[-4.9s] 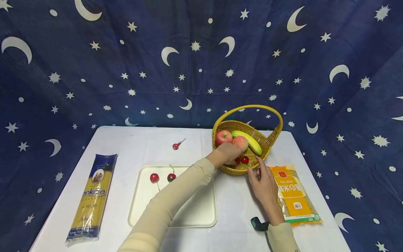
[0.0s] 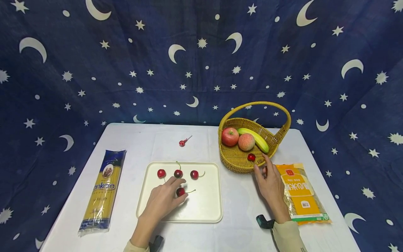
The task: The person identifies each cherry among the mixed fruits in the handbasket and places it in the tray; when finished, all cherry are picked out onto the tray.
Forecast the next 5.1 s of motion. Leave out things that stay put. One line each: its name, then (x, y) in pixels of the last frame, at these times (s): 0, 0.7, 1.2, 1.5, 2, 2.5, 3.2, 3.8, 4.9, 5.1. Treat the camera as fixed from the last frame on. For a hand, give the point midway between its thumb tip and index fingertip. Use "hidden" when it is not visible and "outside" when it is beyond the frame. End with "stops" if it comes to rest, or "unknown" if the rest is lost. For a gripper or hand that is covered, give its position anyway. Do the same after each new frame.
red cherry: (251, 157) (251, 157) (251, 157) (251, 157) (251, 157) (251, 157) (250, 156) (249, 154) (243, 144) (238, 144)
left hand: (186, 190) (206, 175) (233, 165) (243, 159) (248, 156) (255, 157) (251, 161) (252, 157) (249, 145) (243, 145)

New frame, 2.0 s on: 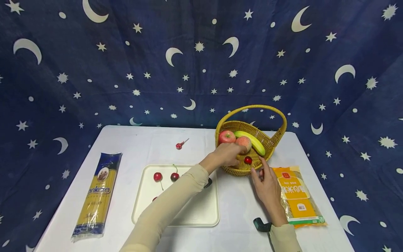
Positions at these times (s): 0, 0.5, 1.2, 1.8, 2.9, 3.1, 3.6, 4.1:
red cherry: (248, 160) (248, 160) (247, 158) (245, 157) (240, 147) (235, 147) (213, 151) (196, 159)
left hand: (245, 158) (251, 160) (247, 163) (248, 159) (245, 148) (240, 148) (217, 152) (199, 161)

